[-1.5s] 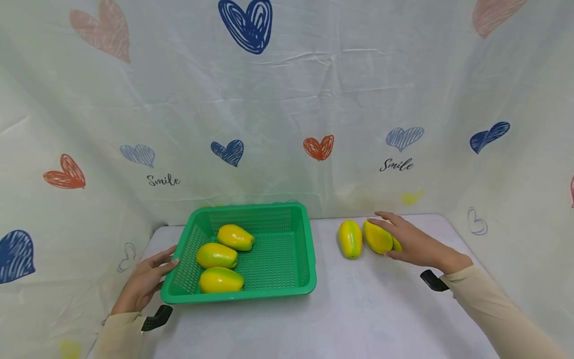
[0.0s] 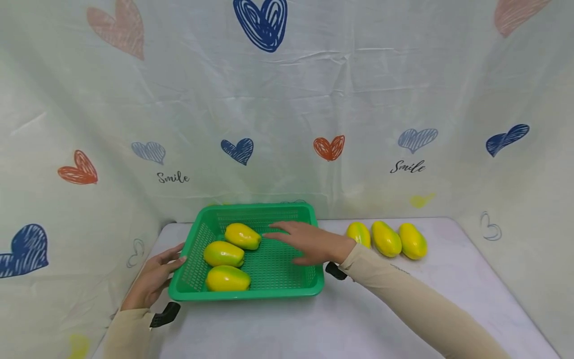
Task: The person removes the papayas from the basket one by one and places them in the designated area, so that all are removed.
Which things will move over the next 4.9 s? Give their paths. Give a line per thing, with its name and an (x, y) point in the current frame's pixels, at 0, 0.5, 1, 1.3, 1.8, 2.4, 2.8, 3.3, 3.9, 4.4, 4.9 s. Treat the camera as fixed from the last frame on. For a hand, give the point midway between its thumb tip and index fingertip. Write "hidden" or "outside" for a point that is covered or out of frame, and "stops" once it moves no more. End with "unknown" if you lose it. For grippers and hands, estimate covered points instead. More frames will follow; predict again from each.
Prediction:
yellow-green papaya: (228, 279) (228, 279) (228, 279) (228, 279) (228, 282) (236, 282) (246, 269) (276, 244) (324, 235) (357, 252) (367, 272)
right hand: (274, 253) (250, 264) (235, 275) (228, 282) (223, 288) (228, 286) (239, 271) (272, 247) (324, 238) (357, 256) (367, 276)

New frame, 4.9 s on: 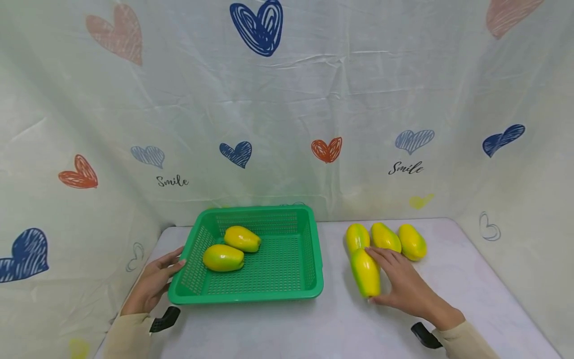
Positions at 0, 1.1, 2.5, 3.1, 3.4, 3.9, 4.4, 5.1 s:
right hand: (366, 277) (366, 285) (356, 270) (309, 251) (293, 247) (274, 241) (256, 245) (236, 254)

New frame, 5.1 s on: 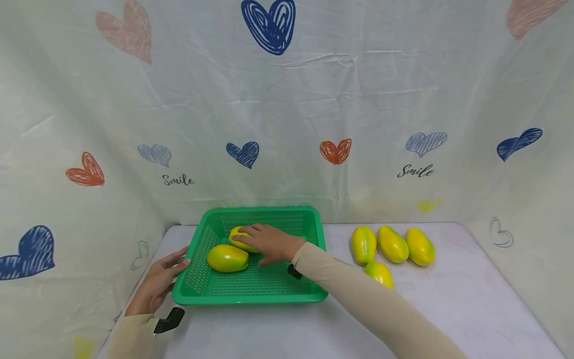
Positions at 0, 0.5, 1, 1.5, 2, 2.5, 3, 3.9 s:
yellow-green papaya: (228, 258) (228, 259) (229, 260) (232, 267) (238, 275) (262, 259) (297, 247) (361, 249)
right hand: (241, 255) (231, 261) (226, 262) (226, 270) (231, 278) (253, 264) (291, 252) (359, 255)

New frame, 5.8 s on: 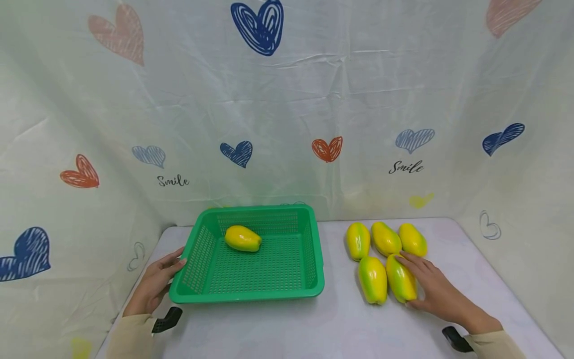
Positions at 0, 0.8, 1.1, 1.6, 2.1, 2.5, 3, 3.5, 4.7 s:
yellow-green papaya: (401, 278) (398, 276) (396, 276) (388, 271) stops
right hand: (401, 284) (397, 283) (397, 283) (380, 268) (332, 247) (291, 240) (259, 236) (246, 237) (243, 248)

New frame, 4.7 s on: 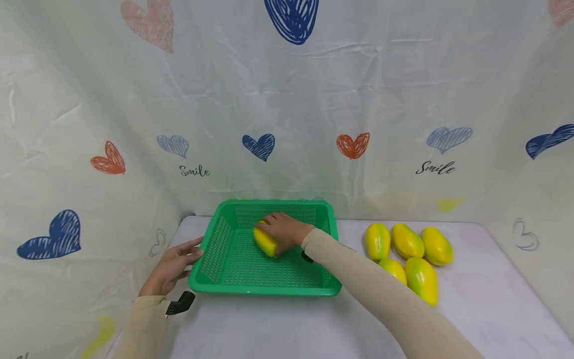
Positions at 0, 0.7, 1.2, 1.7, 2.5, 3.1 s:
yellow-green papaya: (267, 239) (295, 234) (323, 233) (371, 238) (437, 265) (458, 283)
right hand: (260, 241) (289, 239) (318, 239) (368, 244) (437, 273) (458, 291)

